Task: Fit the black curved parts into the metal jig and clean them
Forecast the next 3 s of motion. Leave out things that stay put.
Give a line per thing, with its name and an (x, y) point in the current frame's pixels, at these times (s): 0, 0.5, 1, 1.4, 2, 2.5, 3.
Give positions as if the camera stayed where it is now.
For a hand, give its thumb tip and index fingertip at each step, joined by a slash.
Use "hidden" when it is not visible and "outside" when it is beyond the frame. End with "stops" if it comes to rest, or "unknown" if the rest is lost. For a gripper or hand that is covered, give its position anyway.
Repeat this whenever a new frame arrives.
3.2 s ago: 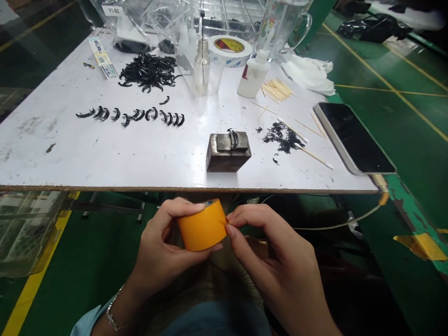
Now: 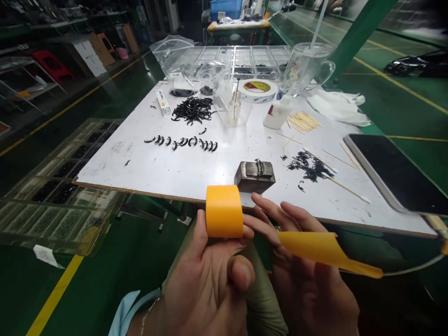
orange masking tape roll: hidden hidden hidden (232, 209) (244, 211) (246, 213) (240, 223)
piece of orange tape: (322, 250) (316, 229) (310, 223) (316, 217) (301, 215) (300, 213) (323, 231)
right hand: (324, 239)/(289, 207) (320, 224)/(279, 199) (313, 219)/(277, 202) (327, 217)/(298, 192) (311, 218)/(288, 201) (309, 217)/(287, 202) (335, 234)/(309, 213)

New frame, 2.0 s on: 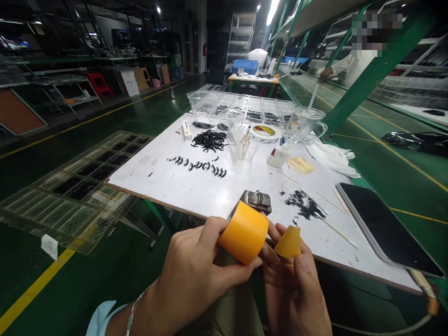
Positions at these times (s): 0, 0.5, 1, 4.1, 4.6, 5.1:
orange masking tape roll: (244, 232) (245, 234) (239, 244) (266, 129) stops
piece of orange tape: (289, 243) (289, 241) (303, 256) hidden (335, 212) (304, 173)
left hand: (253, 254)/(230, 236) (261, 258)/(232, 235) (239, 250)/(224, 238) (291, 118)/(284, 116) (373, 223)/(396, 198) (306, 170)/(292, 159)
right hand: (296, 246)/(280, 230) (296, 246)/(279, 230) (312, 259)/(294, 241) unknown

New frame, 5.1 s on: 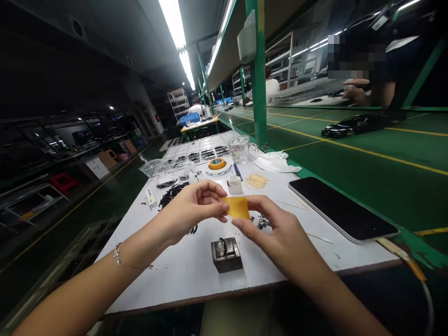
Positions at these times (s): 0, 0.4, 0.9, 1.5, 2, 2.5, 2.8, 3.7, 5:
piece of orange tape: (237, 207) (221, 198) (215, 201) (215, 210) (210, 203) (210, 204) (210, 203) (211, 205) (209, 199)
left hand: (234, 206)/(226, 197) (219, 208)/(214, 192) (213, 201)/(209, 195) (211, 210)/(212, 194) (209, 200)/(209, 196) (207, 200)/(209, 195) (206, 200)/(208, 193) (207, 199)/(205, 195) (208, 196)/(202, 193)
right hand: (235, 216)/(234, 206) (226, 201)/(224, 203) (214, 189)/(222, 203) (216, 204)/(216, 205) (216, 204)/(214, 194) (213, 209)/(217, 211) (215, 206)/(218, 208) (220, 202)/(221, 206) (216, 211)/(218, 215)

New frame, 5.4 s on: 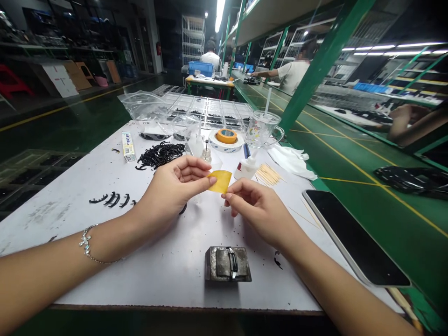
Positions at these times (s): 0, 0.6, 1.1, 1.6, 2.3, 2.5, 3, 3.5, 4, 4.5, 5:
piece of orange tape: (220, 181) (206, 169) (213, 181) (216, 181) (212, 179) (212, 180) (216, 183) (217, 183) (208, 170) (215, 179) (210, 184)
left hand: (220, 178)/(209, 168) (208, 162)/(199, 156) (216, 174)/(207, 169) (218, 175)/(206, 168) (214, 171)/(204, 167) (214, 172)/(205, 168) (217, 178)/(207, 171) (216, 178)/(206, 170) (207, 162)/(199, 157) (215, 177)/(205, 165) (220, 184)/(219, 173)
right hand: (226, 197)/(226, 200) (235, 178)/(238, 194) (219, 199)/(220, 200) (225, 198)/(227, 199) (222, 192)/(220, 192) (217, 196)/(218, 199) (223, 202)/(225, 201) (225, 197)/(227, 197) (224, 185)/(224, 195) (220, 194)/(224, 197) (286, 157)/(284, 159)

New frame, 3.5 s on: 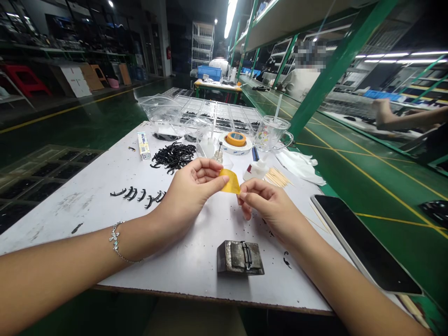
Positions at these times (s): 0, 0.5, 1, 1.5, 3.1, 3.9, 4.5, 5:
piece of orange tape: (230, 182) (223, 170) (229, 179) (224, 183) outside (218, 304) stops
blue utility knife: (255, 154) (255, 154) (255, 154) (255, 154) outside outside outside outside
left hand: (231, 177)/(221, 170) (222, 162)/(215, 157) (230, 176)/(220, 165) (234, 183)/(232, 173) outside/(240, 287) outside/(196, 288) outside/(194, 291) outside/(197, 291)
right hand: (238, 196)/(239, 197) (237, 185)/(236, 194) (233, 192)/(236, 196) (298, 161)/(295, 163) outside/(341, 295) outside outside outside

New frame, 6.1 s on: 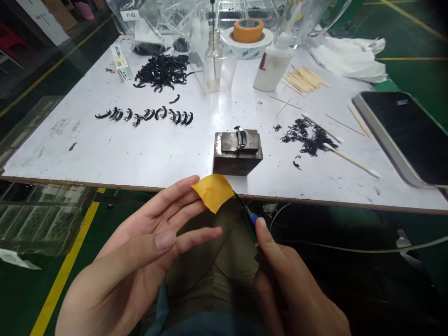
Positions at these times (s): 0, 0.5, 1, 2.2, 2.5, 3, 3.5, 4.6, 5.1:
piece of orange tape: (214, 192) (213, 192) (213, 191) (229, 220) (228, 222) (212, 208) (204, 209) (190, 206) (193, 204)
blue utility knife: (253, 222) hidden hidden (292, 217) (290, 218) (305, 215) (312, 207) (321, 210) (327, 213)
thin sliver of tape: hidden hidden hidden hidden hidden hidden (283, 210) (276, 215) (276, 217)
left hand: (167, 216)/(186, 177) (166, 219)/(187, 178) (164, 218)/(184, 180) (165, 247)/(191, 200) (178, 238)/(193, 196) (168, 215)/(181, 181) (160, 216)/(176, 184) (139, 210)/(162, 180) (153, 209)/(165, 177)

